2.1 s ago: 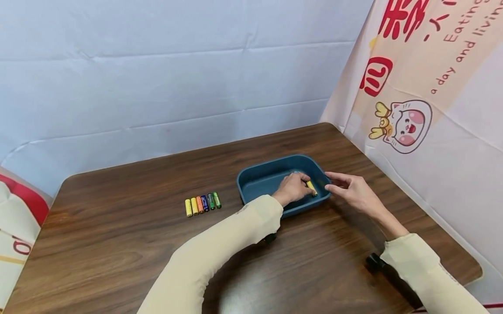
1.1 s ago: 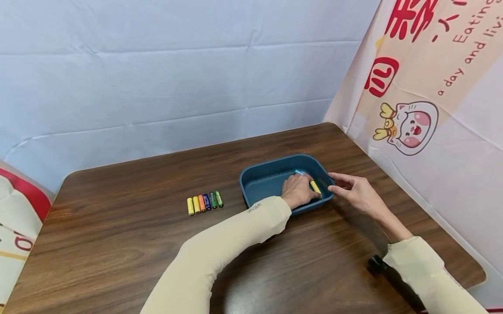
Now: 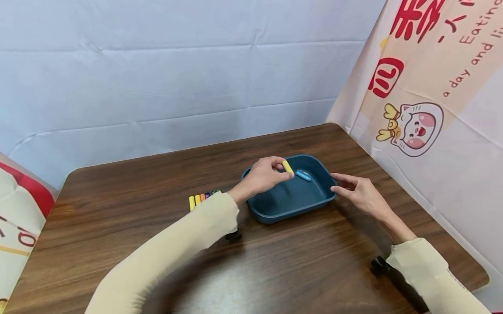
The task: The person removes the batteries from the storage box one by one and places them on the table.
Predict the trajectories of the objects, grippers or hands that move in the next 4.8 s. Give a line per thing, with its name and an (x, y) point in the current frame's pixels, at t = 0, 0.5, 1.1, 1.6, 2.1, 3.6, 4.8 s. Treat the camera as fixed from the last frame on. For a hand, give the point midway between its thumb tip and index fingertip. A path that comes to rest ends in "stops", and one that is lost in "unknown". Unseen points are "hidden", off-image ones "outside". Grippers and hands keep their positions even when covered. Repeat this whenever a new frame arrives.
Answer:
yellow battery: (288, 167) (235, 164) (188, 191) (182, 200) (185, 205) stops
left hand: (295, 170) (243, 166) (196, 192) (191, 201) (192, 205) (262, 173) (308, 168)

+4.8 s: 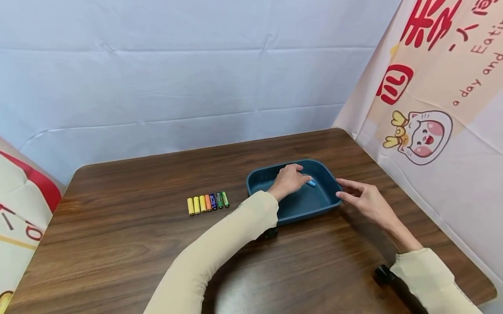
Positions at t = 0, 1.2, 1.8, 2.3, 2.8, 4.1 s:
light blue battery: (310, 182) (310, 182) (314, 182) (312, 182) (315, 179) (234, 161)
left hand: (313, 172) (315, 186) (321, 185) (320, 185) (324, 178) (243, 162)

